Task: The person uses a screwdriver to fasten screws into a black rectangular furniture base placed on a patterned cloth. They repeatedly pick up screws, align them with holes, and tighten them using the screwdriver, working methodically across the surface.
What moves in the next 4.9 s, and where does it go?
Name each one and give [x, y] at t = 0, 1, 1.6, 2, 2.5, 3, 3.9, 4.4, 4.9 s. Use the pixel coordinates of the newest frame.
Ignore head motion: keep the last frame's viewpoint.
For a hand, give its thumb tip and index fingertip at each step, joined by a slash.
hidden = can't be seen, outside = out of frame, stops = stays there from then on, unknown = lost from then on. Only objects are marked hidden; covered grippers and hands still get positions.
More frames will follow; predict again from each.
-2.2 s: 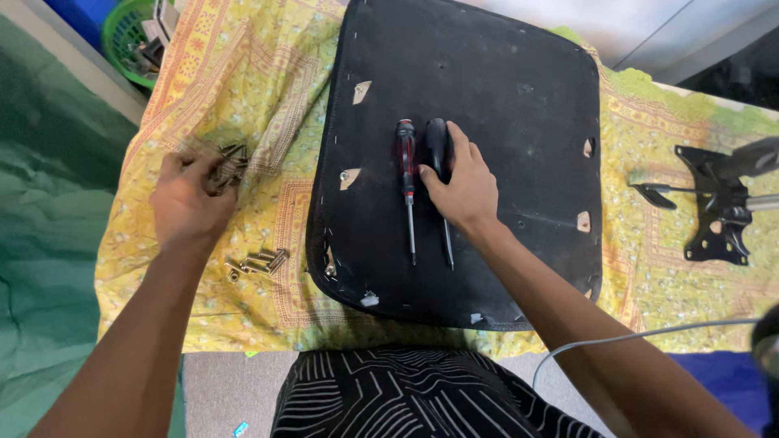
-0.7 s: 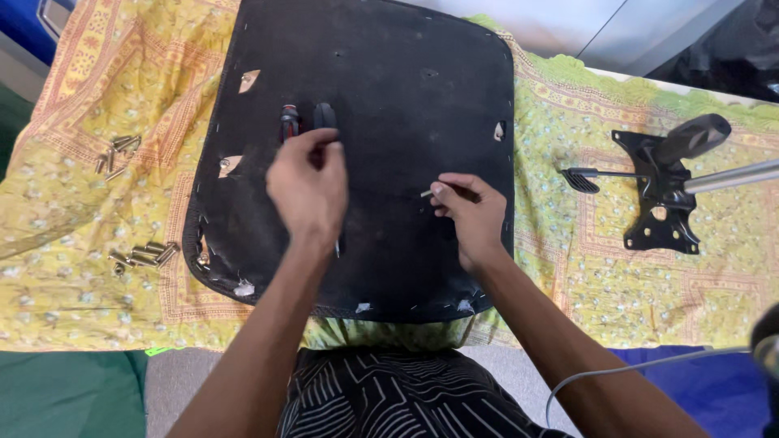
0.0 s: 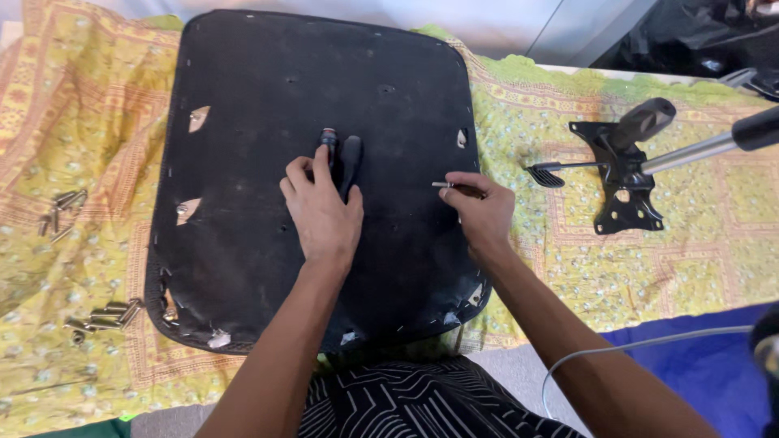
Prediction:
red and black screwdriver: [325, 183] [341, 179] stops
metal screw: [443, 185] [463, 132] [461, 132] [456, 132] hidden hidden [460, 130] stops
left hand: [353, 192]/[318, 149] [455, 141]/[453, 133] [452, 139]/[454, 125] [451, 140]/[452, 130] [456, 138]/[452, 132] [459, 137]/[457, 129] [452, 139]/[456, 132] [443, 140]/[446, 124] [441, 141]/[444, 123]
right hand: [444, 193]/[450, 179] [464, 136]/[463, 124] [461, 131]/[464, 122] [457, 126]/[470, 125] [454, 129]/[466, 133] [462, 116]/[463, 136] [460, 128]/[465, 121] [451, 113]/[465, 129] [460, 131]/[458, 122]

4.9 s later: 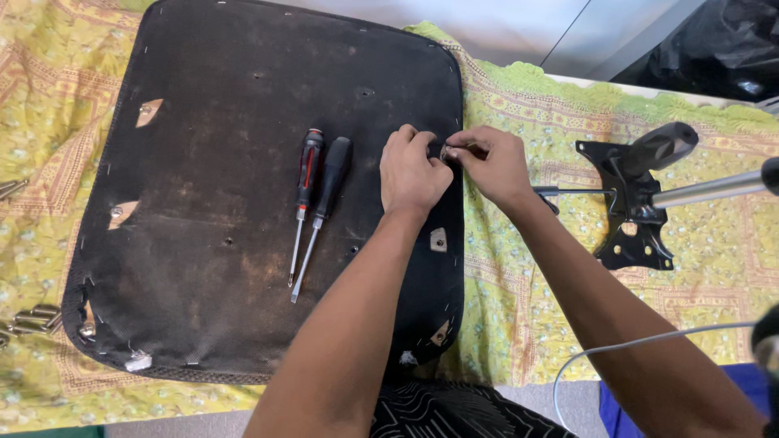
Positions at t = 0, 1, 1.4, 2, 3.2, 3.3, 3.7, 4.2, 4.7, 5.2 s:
red and black screwdriver: [303, 197] [303, 197] [303, 197] [303, 197] [303, 197] [303, 197] [303, 197] [303, 197] [303, 197] [290, 179]
left hand: [428, 159]/[434, 140] [428, 164]/[429, 139] [429, 161]/[429, 141] [430, 163]/[429, 140] [423, 165]/[425, 140] [423, 165]/[425, 142] [422, 164]/[428, 146] [424, 166]/[430, 149] [377, 97]/[378, 74] [295, 117]/[274, 103]
right hand: [452, 150]/[450, 140] [456, 159]/[451, 139] [442, 157]/[478, 135] [452, 153]/[462, 134] [457, 149]/[453, 142] [455, 144]/[455, 136] [449, 127]/[468, 140] [453, 146]/[457, 139] [442, 142]/[447, 130] [421, 130]/[446, 141]

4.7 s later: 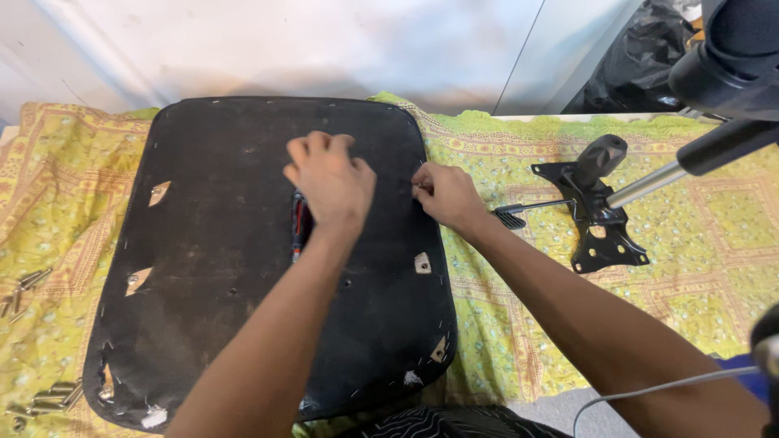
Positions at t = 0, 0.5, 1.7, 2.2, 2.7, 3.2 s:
red and black screwdriver: [297, 238] [283, 241] [349, 166] [470, 123] [455, 132] [457, 134]
metal screw: [415, 184] hidden hidden [422, 182] [424, 189] [430, 195]
left hand: [351, 163]/[349, 145] [284, 191]/[266, 183] [339, 185]/[338, 168] [435, 190]/[420, 165] [434, 189]/[424, 181] [439, 193]/[431, 186]
right hand: [414, 190]/[416, 180] [394, 183]/[417, 189] [422, 171]/[423, 149] [468, 120]/[489, 70] [451, 133]/[471, 83] [450, 138]/[464, 84]

